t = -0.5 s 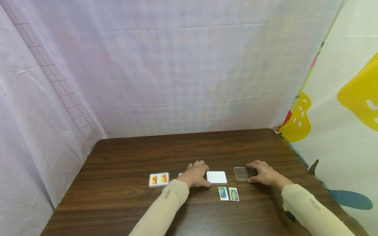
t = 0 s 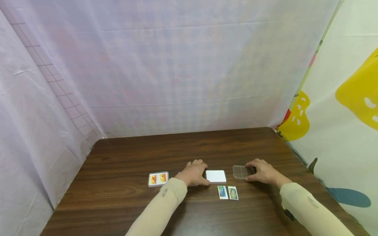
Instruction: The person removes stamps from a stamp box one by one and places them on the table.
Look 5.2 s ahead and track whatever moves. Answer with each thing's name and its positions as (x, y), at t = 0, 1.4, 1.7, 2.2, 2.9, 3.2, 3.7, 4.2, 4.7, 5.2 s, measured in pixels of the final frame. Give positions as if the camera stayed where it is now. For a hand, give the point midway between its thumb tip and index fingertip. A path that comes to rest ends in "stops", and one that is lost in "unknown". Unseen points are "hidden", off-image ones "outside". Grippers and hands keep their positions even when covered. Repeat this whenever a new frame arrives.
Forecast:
clear plastic box lid: (243, 172) (217, 171) (216, 171) (216, 173) (216, 175) stops
left hand: (213, 174) (218, 167) (217, 169) (215, 171) (215, 175) (215, 175) (214, 174) (214, 175) (214, 175) (209, 169)
right hand: (249, 172) (226, 169) (224, 170) (224, 170) (225, 174) (225, 174) (225, 174) (225, 174) (224, 175) (224, 164)

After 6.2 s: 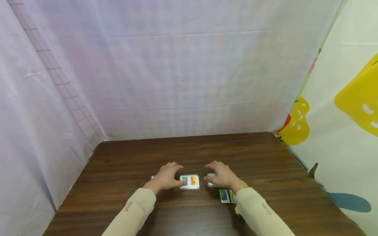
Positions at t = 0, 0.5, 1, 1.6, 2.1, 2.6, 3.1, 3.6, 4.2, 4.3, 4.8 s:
clear plastic box lid: (190, 182) (190, 182) (189, 182) (189, 181) (189, 181) (189, 181) (189, 182) (189, 181) (189, 181) (189, 181) (183, 174)
right hand: (210, 171) (203, 175) (201, 179) stops

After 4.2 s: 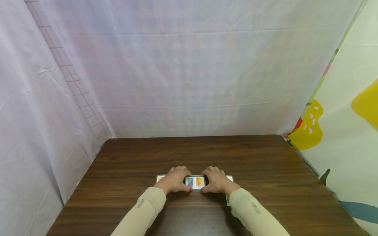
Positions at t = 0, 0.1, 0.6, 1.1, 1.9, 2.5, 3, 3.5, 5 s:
clear plastic box lid: (195, 182) (194, 182) (189, 175) (185, 166) stops
left hand: (197, 181) (197, 181) (191, 174) (187, 165) (185, 166) (185, 164) (185, 163) (188, 165) (195, 177)

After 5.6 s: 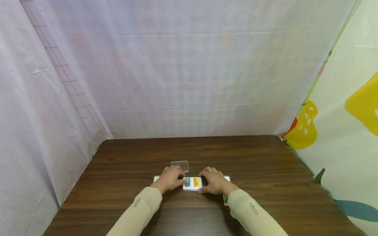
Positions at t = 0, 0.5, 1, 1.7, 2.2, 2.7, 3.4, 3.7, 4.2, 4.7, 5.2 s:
blue-green stamp: (188, 182) (188, 181) (188, 181) (185, 180) (186, 189) (187, 200) stops
left hand: (192, 179) (192, 177) (191, 175) (188, 176) (189, 185) (190, 193) (189, 192) (189, 192) (191, 188) (191, 180) (194, 174)

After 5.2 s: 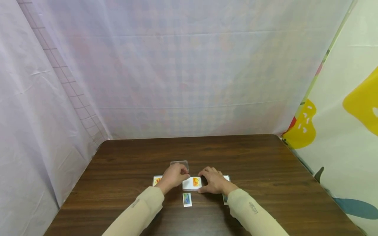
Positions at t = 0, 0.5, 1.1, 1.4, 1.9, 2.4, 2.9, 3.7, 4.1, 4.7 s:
orange-yellow stamp: (196, 182) (196, 182) (196, 182) (196, 182) (196, 182) (195, 181) (195, 180) (194, 179) (193, 179) (196, 191)
left hand: (194, 174) (197, 172) (199, 176) (199, 177) (199, 177) (199, 177) (198, 176) (197, 174) (196, 175) (199, 186)

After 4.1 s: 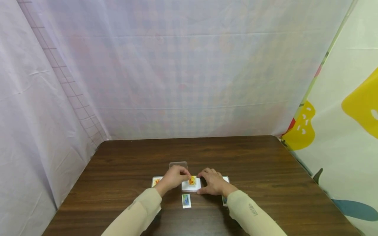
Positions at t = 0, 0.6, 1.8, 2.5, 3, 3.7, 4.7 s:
orange-yellow stamp: (193, 180) (195, 192) (197, 202) stops
left hand: (196, 176) (198, 187) (199, 195) (196, 185) (188, 175) (180, 166) (180, 166)

